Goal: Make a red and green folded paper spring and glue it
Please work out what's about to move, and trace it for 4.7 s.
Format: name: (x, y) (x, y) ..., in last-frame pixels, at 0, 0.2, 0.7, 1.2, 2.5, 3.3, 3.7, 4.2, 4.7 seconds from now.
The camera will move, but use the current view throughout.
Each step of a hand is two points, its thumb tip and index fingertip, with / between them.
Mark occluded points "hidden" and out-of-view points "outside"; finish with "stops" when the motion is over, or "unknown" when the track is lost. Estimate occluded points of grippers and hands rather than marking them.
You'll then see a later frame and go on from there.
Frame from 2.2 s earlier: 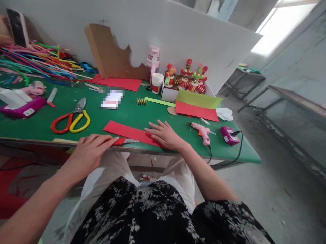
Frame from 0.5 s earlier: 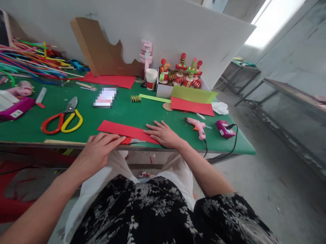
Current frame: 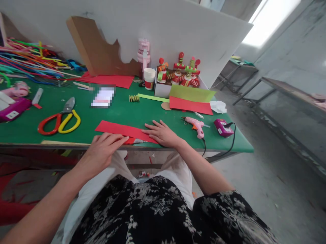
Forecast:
red utility knife: (127, 141) (127, 142) (127, 140) (124, 140) (128, 141) (130, 142) (132, 142) (136, 142) (136, 143)
left hand: (107, 149)/(128, 138) (107, 149)/(129, 139) (107, 148)/(128, 137) (104, 146)/(126, 136) (107, 149)/(129, 138) (110, 149)/(131, 138) (112, 149)/(133, 139) (115, 148)/(135, 139) (116, 149)/(136, 140)

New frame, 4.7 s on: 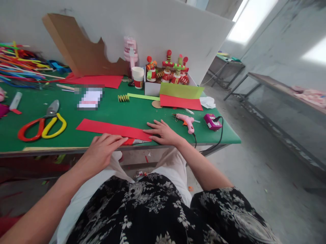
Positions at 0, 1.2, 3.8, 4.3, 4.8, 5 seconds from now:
red utility knife: (127, 142) (6, 118) stops
red paper strip: (119, 130) (121, 128) (83, 137) (91, 135) (101, 132) (105, 131)
red paper strip: hidden hidden (121, 118) (178, 99) stops
left hand: (107, 150)/(128, 139) (78, 121)/(87, 118) (70, 120)/(65, 122) unknown
right hand: (149, 137)/(143, 131) (149, 135)/(145, 125) (147, 129)/(146, 121) (195, 99)/(194, 96) (174, 100)/(176, 89) (125, 129)/(128, 99)

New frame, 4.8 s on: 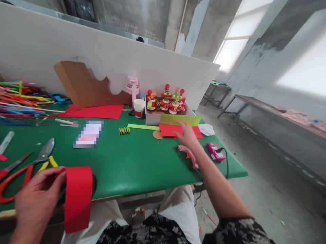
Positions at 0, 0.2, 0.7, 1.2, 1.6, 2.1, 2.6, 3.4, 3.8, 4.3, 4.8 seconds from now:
red paper strip: (96, 189) (102, 189) (101, 162) (118, 181) (120, 185) (125, 181) (127, 182) (127, 183) (127, 182) stops
right hand: (173, 133)/(175, 122) (125, 180)/(129, 144) (156, 160)/(140, 145) (127, 195)/(125, 178) (125, 191)/(123, 187) (156, 179)/(151, 178) (159, 176)/(158, 178) (161, 178)/(159, 179) (161, 174)/(162, 178) (161, 173)/(166, 179) (164, 172)/(167, 179)

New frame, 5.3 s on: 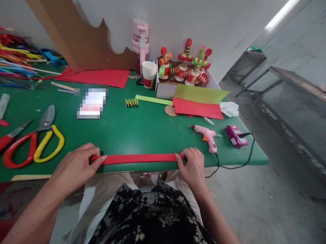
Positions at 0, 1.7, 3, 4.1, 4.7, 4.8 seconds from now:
right hand: (178, 153)/(181, 161) (180, 155)/(182, 161) (167, 163)/(150, 161) (170, 168)/(159, 152) (145, 190)/(149, 162) (147, 189)/(151, 162)

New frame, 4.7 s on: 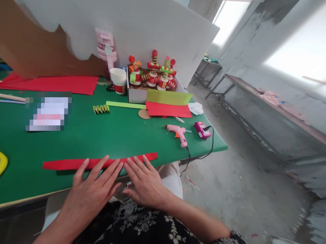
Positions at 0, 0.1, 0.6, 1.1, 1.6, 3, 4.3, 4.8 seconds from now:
red paper strip: (104, 163) (105, 163) (108, 163) (110, 162) (103, 168) (112, 170) (115, 166) (115, 166)
left hand: (118, 179)/(127, 162) (116, 179)/(128, 162) (117, 179)/(128, 163) (106, 166)/(113, 147) (95, 172)/(101, 165) (99, 178)/(108, 174) (104, 164)/(100, 174) (104, 164)/(102, 171)
right hand: (121, 193)/(124, 165) (123, 193)/(126, 165) (146, 175)/(148, 153) (130, 166)/(133, 144) (130, 162)/(124, 161) (130, 170)/(126, 168) (133, 160)/(137, 163) (133, 160)/(137, 163)

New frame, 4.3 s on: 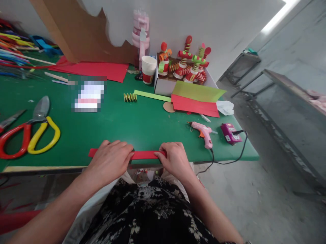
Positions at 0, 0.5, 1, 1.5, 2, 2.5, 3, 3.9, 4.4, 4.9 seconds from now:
left hand: (130, 151)/(127, 159) (131, 151)/(128, 157) (126, 155)/(152, 156) (124, 156)/(148, 157) (127, 158)/(146, 157) (126, 159)/(146, 157) (126, 159)/(147, 158) (127, 158)/(147, 158) (133, 157)/(147, 157) (81, 149)/(94, 136)
right hand: (156, 152)/(159, 156) (155, 152)/(160, 156) (155, 152)/(160, 156) (156, 153)/(161, 156) (176, 156)/(178, 159) (178, 150)/(179, 155) (185, 149)/(186, 153) (155, 178)/(161, 155) (145, 186)/(149, 154) (132, 189)/(136, 155)

